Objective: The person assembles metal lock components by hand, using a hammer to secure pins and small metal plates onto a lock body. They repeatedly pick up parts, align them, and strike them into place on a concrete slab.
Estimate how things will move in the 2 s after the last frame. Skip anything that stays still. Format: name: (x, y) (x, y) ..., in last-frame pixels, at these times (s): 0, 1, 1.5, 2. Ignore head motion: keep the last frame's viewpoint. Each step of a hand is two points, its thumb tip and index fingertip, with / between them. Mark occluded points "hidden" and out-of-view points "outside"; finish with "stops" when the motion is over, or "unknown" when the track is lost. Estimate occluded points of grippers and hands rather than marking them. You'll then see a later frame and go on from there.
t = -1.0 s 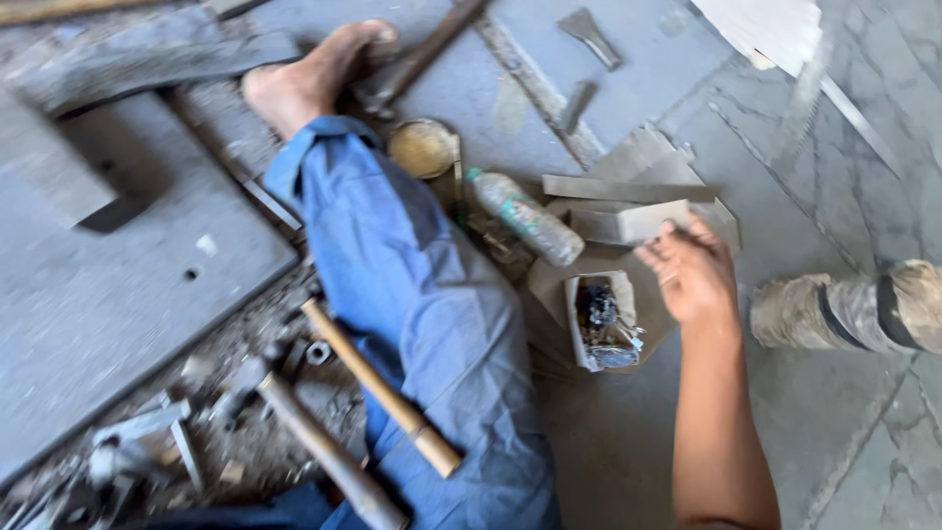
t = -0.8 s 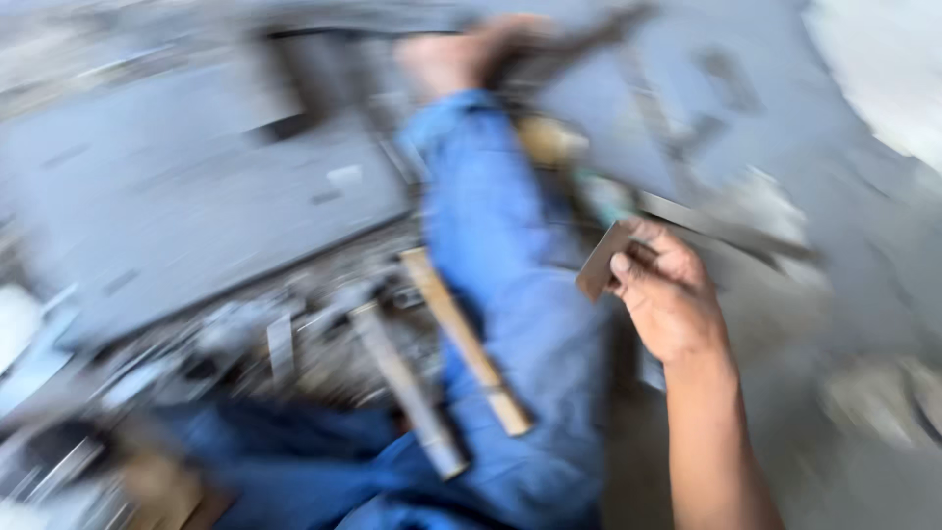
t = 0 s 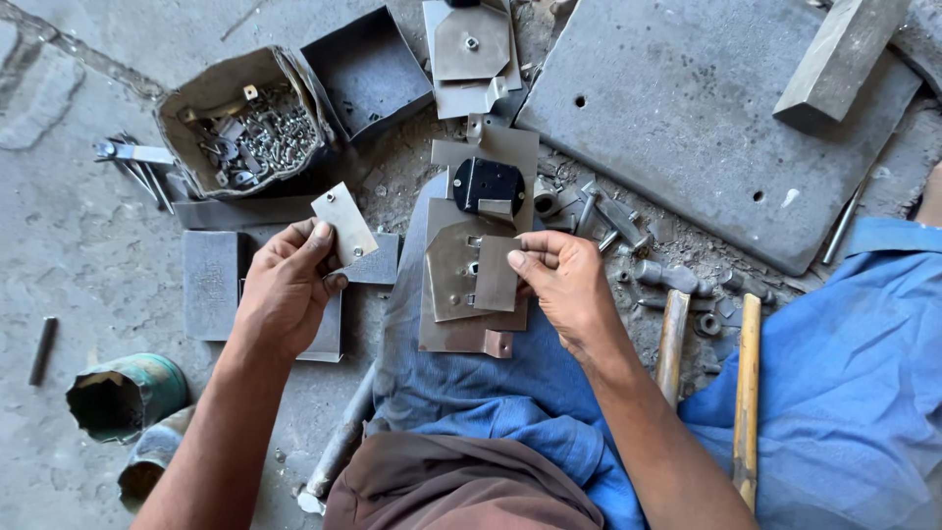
left hand: (321, 226)/(332, 229) (316, 224)/(327, 227) (335, 229)/(346, 231) (426, 268)/(434, 265)

